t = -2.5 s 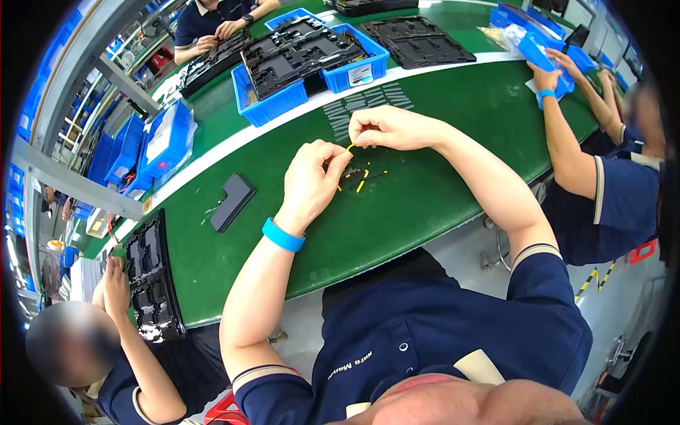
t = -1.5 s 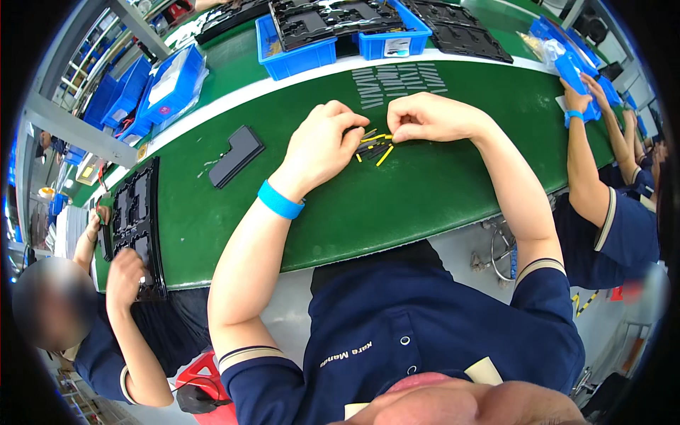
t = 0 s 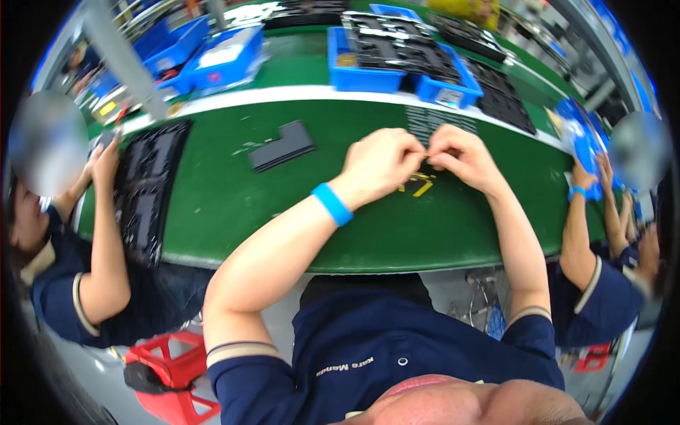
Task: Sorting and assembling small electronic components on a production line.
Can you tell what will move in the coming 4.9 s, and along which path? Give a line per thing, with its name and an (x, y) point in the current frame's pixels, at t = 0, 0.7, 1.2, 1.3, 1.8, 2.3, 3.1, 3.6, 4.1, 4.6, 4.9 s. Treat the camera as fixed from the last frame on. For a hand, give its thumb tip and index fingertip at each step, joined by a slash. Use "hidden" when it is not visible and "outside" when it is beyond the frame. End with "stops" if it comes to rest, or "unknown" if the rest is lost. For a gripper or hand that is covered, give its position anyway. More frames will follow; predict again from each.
gray adhesive strip: (427, 155) (436, 132) hidden hidden hidden hidden hidden hidden hidden hidden hidden
gray adhesive strip: hidden hidden hidden hidden hidden (405, 178) (412, 158) (418, 159) (409, 152) stops
yellow backing strip: (425, 155) (389, 150) (385, 157) (385, 157) hidden hidden hidden hidden hidden hidden hidden
left hand: (418, 155)/(415, 153) (377, 148)/(373, 149) (373, 151)/(371, 151) (373, 152)/(372, 150) (383, 162)/(391, 154) (388, 169)/(392, 164) (401, 161)/(394, 155) (410, 165)/(402, 165) (402, 161)/(401, 152) stops
right hand: (431, 161)/(432, 157) (443, 134)/(443, 130) (432, 141)/(433, 138) (432, 141)/(433, 138) (418, 167)/(417, 161) (415, 179)/(419, 173) (421, 163)/(416, 157) (430, 143)/(426, 142) (417, 154)/(414, 146) (418, 159)/(419, 154) (418, 161)/(419, 158)

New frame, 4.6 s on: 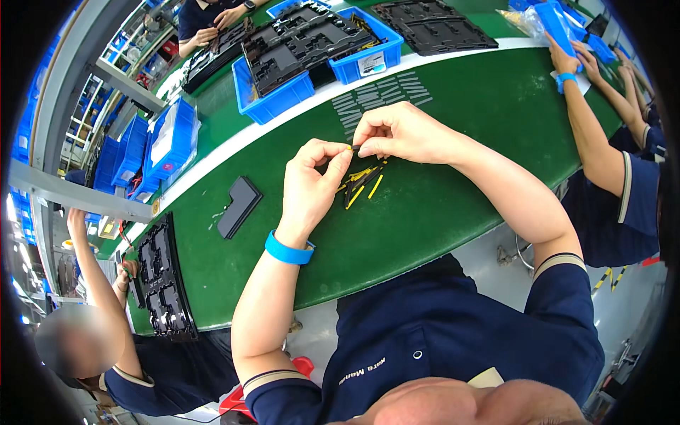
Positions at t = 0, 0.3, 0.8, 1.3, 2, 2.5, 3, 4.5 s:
gray adhesive strip: (355, 150) (355, 153) (356, 148) (355, 151) (347, 166) (350, 164) (370, 147) (405, 124)
yellow backing strip: (351, 148) (352, 153) (351, 148) (351, 154) (344, 162) (346, 159) (344, 152) (332, 167)
left hand: (348, 155)/(347, 153) (347, 157)/(345, 156) (348, 153)/(346, 152) (347, 157)/(347, 157) (337, 162)/(336, 166) (334, 164)/(332, 164) (323, 160)/(321, 161) (314, 169)/(309, 175)
right hand: (363, 152)/(363, 145) (362, 155)/(364, 150) (361, 152)/(360, 146) (361, 155)/(358, 147) (359, 166)/(353, 163) (363, 166)/(365, 163) (374, 151)/(372, 146) (399, 105)/(402, 100)

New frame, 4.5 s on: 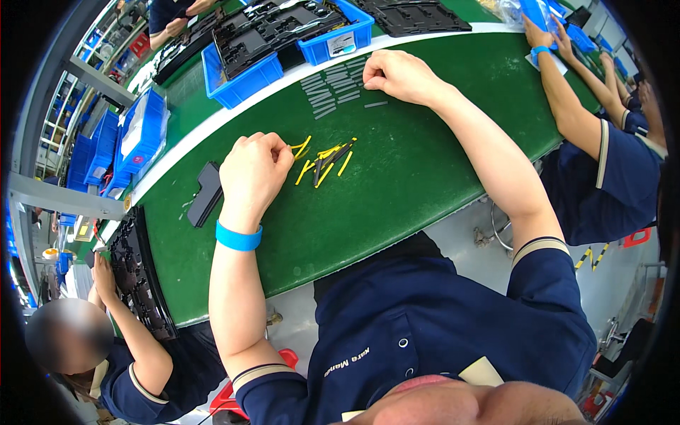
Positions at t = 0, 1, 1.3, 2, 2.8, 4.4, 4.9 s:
gray adhesive strip: (376, 104) (368, 92) hidden hidden hidden hidden hidden
gray adhesive strip: hidden hidden hidden (332, 139) (329, 129) (328, 128) (343, 76)
yellow backing strip: hidden hidden hidden (330, 141) (331, 125) (326, 129) (319, 133)
left hand: (283, 150)/(278, 157) (281, 145)/(278, 141) (288, 141)/(285, 140) (314, 149)/(306, 151) (323, 140)/(322, 145) (314, 141)/(313, 139) (300, 145)/(299, 144)
right hand: (370, 85)/(373, 80) (368, 90)/(374, 85) (354, 124)/(354, 114) (341, 134)/(342, 128) (332, 132)/(322, 128) (336, 125)/(336, 123) (346, 80)/(342, 77)

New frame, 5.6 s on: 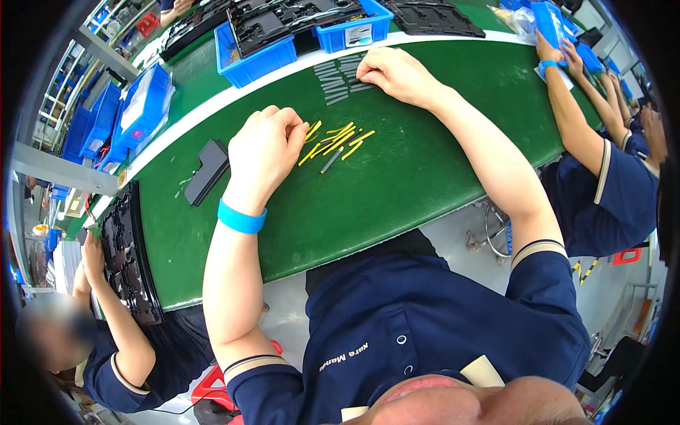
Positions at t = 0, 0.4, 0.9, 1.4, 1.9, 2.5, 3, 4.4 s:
gray adhesive strip: hidden hidden (341, 140) (343, 125) (343, 127) (332, 112) (342, 117) (358, 91)
yellow backing strip: hidden hidden hidden (344, 128) (343, 129) (330, 112) (341, 117) (314, 129)
left hand: (302, 127)/(292, 132) (302, 125)/(293, 129) (314, 133)/(308, 133) (328, 134)/(326, 132) (327, 135)/(324, 134) (322, 117)/(320, 116) (330, 124)/(327, 120) (304, 125)/(293, 130)
right hand: (363, 77)/(364, 73) (364, 82)/(364, 77) (350, 134)/(349, 127) (352, 124)/(345, 117) (353, 120)/(349, 114) (342, 112)/(339, 107) (351, 114)/(349, 112) (363, 90)/(363, 85)

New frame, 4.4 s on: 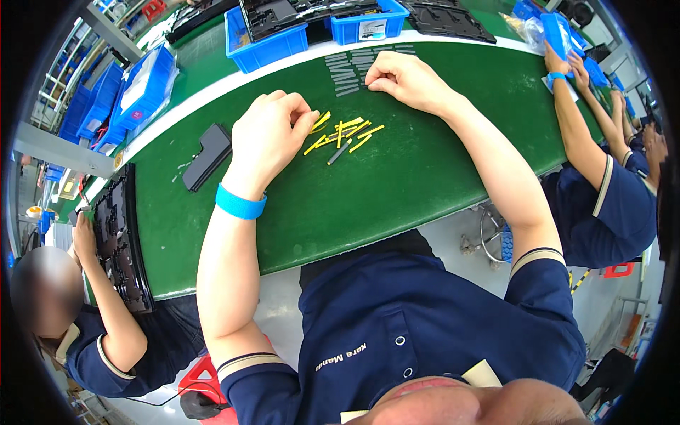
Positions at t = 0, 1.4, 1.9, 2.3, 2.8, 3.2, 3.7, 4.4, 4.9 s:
gray adhesive strip: hidden (346, 101) (343, 103) (356, 86) (408, 72) (394, 84) hidden hidden hidden
gray adhesive strip: hidden hidden hidden hidden hidden hidden (353, 123) (355, 120) (358, 103)
yellow backing strip: hidden (348, 96) (341, 104) (343, 114) (321, 119) (323, 119) (323, 119) hidden hidden
left hand: (311, 115)/(299, 119) (336, 117)/(327, 117) (330, 110)/(328, 104) (319, 118)/(317, 118) (303, 114)/(301, 114) (306, 114)/(304, 114) (313, 120)/(310, 118) (337, 134)/(336, 127) (344, 130)/(339, 122)
right hand: (373, 84)/(373, 80) (345, 98)/(342, 97) (351, 105)/(349, 101) (363, 84)/(359, 81) (415, 73)/(413, 67) (398, 85)/(397, 80) (365, 124)/(367, 116) (365, 119)/(369, 114) (369, 103)/(364, 99)

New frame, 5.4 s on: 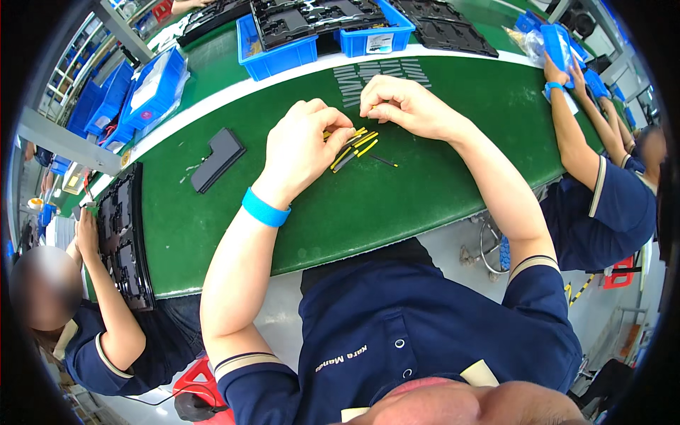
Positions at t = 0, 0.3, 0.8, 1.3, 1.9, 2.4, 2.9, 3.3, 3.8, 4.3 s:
gray adhesive strip: (364, 115) (360, 113) (358, 125) (419, 75) (413, 87) hidden hidden hidden hidden hidden
left hand: (348, 134)/(343, 132) (350, 131)/(345, 125) (347, 129)/(345, 127) (314, 119)/(312, 119) (315, 118)/(312, 117) (326, 130)/(327, 126) (348, 141)/(342, 137) (352, 132)/(341, 131) (351, 128)/(349, 127) (343, 131)/(341, 128)
right hand: (370, 117)/(361, 112) (368, 118)/(361, 112) (368, 126)/(365, 121) (422, 75)/(421, 71) (417, 90)/(418, 84) (365, 137)/(369, 130) (363, 126)/(359, 122) (356, 122)/(356, 117) (366, 127)/(363, 118) (371, 120)/(371, 120)

